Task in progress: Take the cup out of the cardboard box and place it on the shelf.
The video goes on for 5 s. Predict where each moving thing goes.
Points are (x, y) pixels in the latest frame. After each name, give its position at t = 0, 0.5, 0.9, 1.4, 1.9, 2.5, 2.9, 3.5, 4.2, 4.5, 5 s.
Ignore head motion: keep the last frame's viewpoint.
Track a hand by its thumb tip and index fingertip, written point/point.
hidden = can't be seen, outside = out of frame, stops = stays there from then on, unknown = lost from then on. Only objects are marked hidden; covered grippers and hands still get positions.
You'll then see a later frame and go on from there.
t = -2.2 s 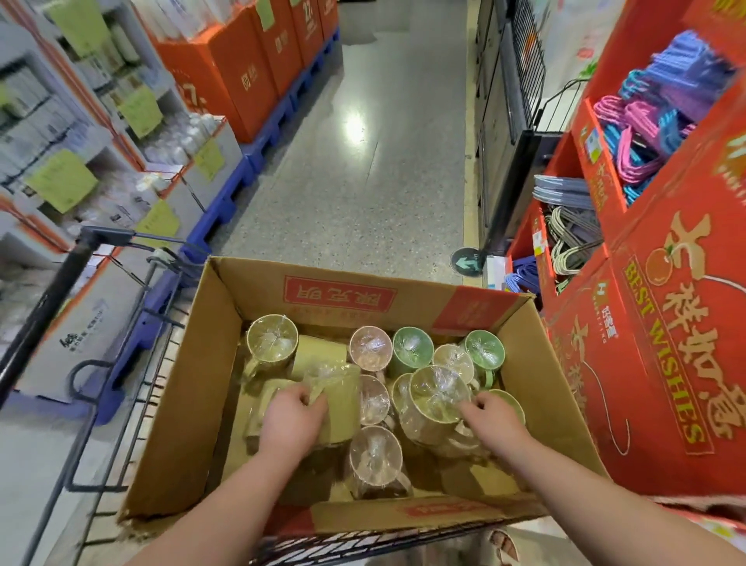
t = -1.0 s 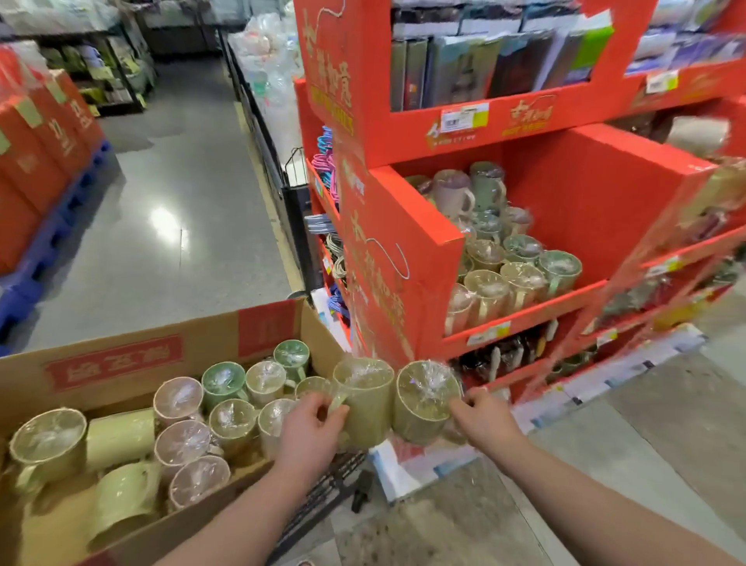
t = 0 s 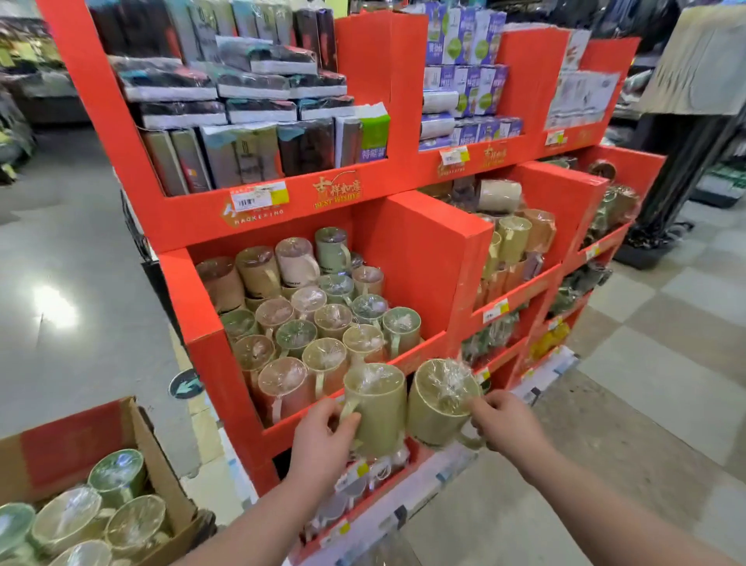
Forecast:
light green plastic-wrapped mug: (374, 408) (331, 336) (304, 327) (293, 328) (283, 330) (283, 328) (283, 332) (286, 324) (299, 290) (293, 294) (293, 293)
olive-yellow plastic-wrapped mug: (442, 401) (386, 305) (304, 282) (257, 291) (246, 299) stops
left hand: (355, 412)/(348, 425) (318, 343)/(311, 352) (297, 341)/(288, 354) (292, 347)/(285, 357) (283, 349)/(272, 352) (282, 346)/(271, 350) (281, 349)/(275, 362) (281, 345)/(281, 350) (315, 346)/(298, 349) (323, 379)/(296, 370) (323, 375)/(295, 368)
right hand: (468, 396)/(474, 421) (406, 300)/(409, 317) (318, 272)/(328, 283) (264, 279)/(277, 296) (259, 301)/(259, 299) (255, 292)/(253, 286) (256, 296)/(247, 290) (271, 280)/(271, 281) (310, 273)/(305, 267) (302, 275)/(297, 273) (297, 272)/(295, 273)

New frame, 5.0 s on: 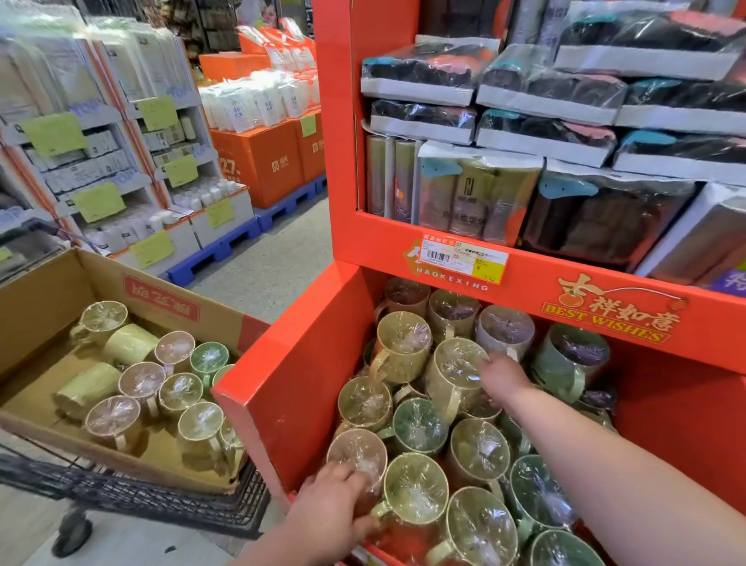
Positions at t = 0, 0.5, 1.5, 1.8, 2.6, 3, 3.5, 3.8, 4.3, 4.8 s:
light green mug with 'concise' lettering: (87, 390) (87, 390) (87, 390) (87, 390) (87, 390) (87, 390) (87, 390) (87, 390) (101, 383) (106, 390)
pink plastic-wrapped mug: (114, 422) (114, 422) (114, 422) (114, 422) (114, 422) (114, 422) (114, 422) (114, 422) (112, 417) (112, 404)
left hand: (378, 516)/(372, 464) (385, 510)/(375, 464) outside outside (4, 496)/(9, 464) (69, 418)/(75, 395) (85, 383)/(91, 367) (86, 380)/(97, 357) (98, 383)/(117, 356) (100, 395)/(130, 368)
right hand: (478, 358)/(484, 354) (480, 359)/(491, 346) outside/(209, 528) outside (114, 439)/(125, 426) (156, 412)/(169, 399) (133, 422)/(157, 412) (126, 430)/(149, 422) (121, 434)/(136, 434) (132, 428)/(127, 425)

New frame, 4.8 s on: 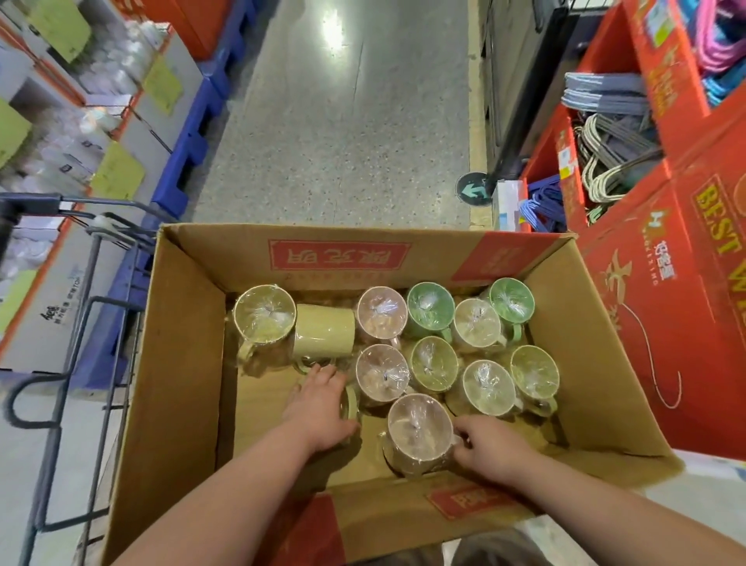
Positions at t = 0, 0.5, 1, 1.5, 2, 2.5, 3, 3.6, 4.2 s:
light green mug with 'concise' lettering: (342, 405) (322, 420) (328, 393) (423, 375) (610, 473) outside outside outside outside
pink plastic-wrapped mug: (418, 434) (421, 429) (427, 416) (524, 409) outside hidden hidden hidden outside
left hand: (355, 418)/(344, 364) (323, 411)/(306, 374) (307, 379)/(292, 361) (401, 363)/(385, 336) (590, 474)/(564, 424) outside outside outside outside
right hand: (452, 445)/(452, 446) (456, 436)/(454, 433) (461, 421)/(470, 431) (552, 412)/(569, 439) outside outside unknown

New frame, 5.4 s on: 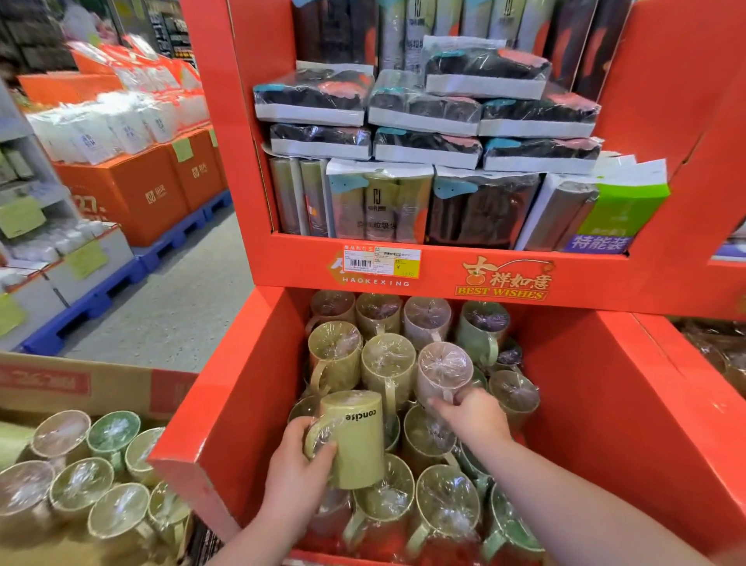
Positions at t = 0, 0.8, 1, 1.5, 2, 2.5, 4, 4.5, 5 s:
light green mug with 'concise' lettering: (353, 439) (474, 401) (492, 404) (511, 404) (514, 386) (499, 380) stops
left hand: (331, 443)/(325, 426) (447, 406)/(443, 395) (459, 401)/(464, 406) (482, 396)/(496, 417) (435, 469)/(421, 425) (407, 483)/(391, 430) (390, 474)/(371, 430) (325, 549)/(310, 510) outside
right hand: (431, 394)/(450, 409) (492, 404)/(501, 397) (497, 441)/(534, 387) (493, 429)/(561, 366) (494, 396)/(552, 352) (484, 392)/(520, 340) (439, 423)/(423, 400) (373, 510)/(364, 482) outside

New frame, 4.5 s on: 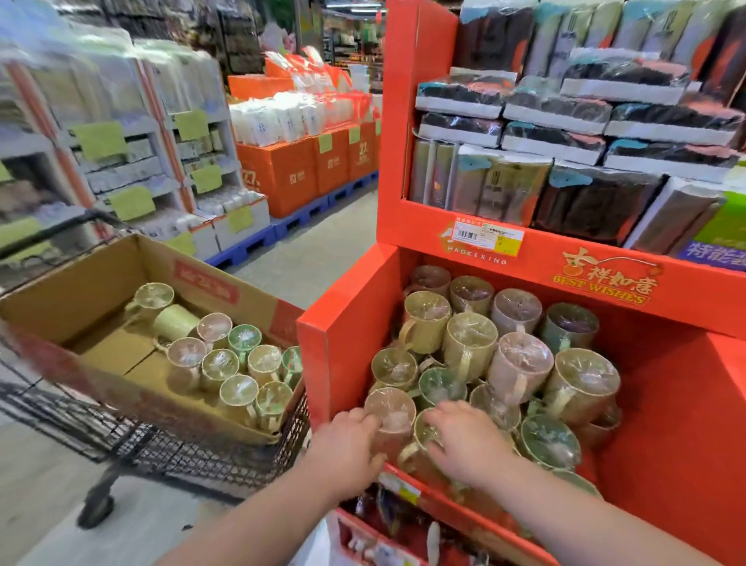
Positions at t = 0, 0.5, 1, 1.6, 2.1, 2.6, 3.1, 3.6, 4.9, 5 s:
pink plastic-wrapped mug: (186, 361) (186, 361) (186, 361) (186, 361) (186, 361) (186, 361) (188, 358) (190, 362) (221, 378) (225, 403)
pale cream plastic-wrapped mug: (239, 397) (239, 397) (239, 397) (239, 397) (239, 397) (239, 397) (232, 394) (233, 398) (234, 404) (241, 443)
left hand: (384, 447)/(376, 420) (186, 523)/(192, 488) (98, 538)/(110, 499) (138, 395)/(142, 377) (169, 369)/(174, 348) (168, 352)/(182, 326) (180, 365)/(190, 326) (188, 368)/(192, 329) (201, 394)/(237, 332) (200, 423)/(242, 353)
right hand: (427, 434)/(424, 416) (260, 498)/(264, 477) (172, 508)/(180, 491) (206, 391)/(212, 387) (226, 380)/(237, 373) (224, 385)/(240, 374) (216, 404)/(248, 372) (224, 401)/(254, 370) (192, 396)/(271, 381) (200, 437)/(280, 415)

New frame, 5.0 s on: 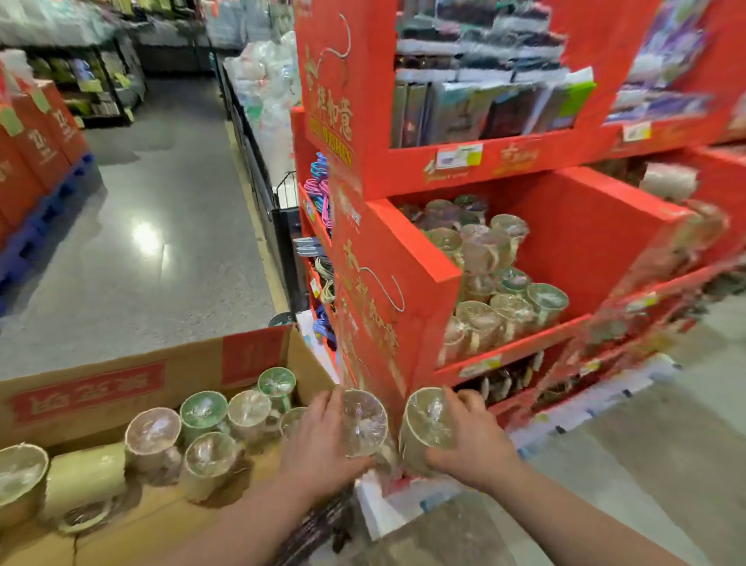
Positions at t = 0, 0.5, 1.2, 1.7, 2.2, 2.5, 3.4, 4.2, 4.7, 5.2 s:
pink plastic-wrapped mug: (361, 427) (550, 467) (581, 362) (516, 318) (489, 314) (487, 317) stops
pale cream plastic-wrapped mug: (427, 426) (641, 483) (643, 364) (561, 296) (482, 266) (454, 266) (439, 280) (442, 281) (436, 286) (432, 287)
left hand: (384, 450)/(336, 375) (588, 504)/(523, 402) (604, 385)/(563, 309) (540, 332)/(491, 276) (519, 322)/(454, 280) (519, 322)/(450, 287) stops
right hand: (417, 447)/(440, 377) (644, 509)/(652, 431) (648, 379)/(660, 320) (564, 305)/(570, 260) (488, 276)/(482, 233) (460, 274)/(452, 237) (444, 287)/(440, 254) (456, 287)/(431, 252) (450, 290)/(435, 266) (448, 294)/(433, 271)

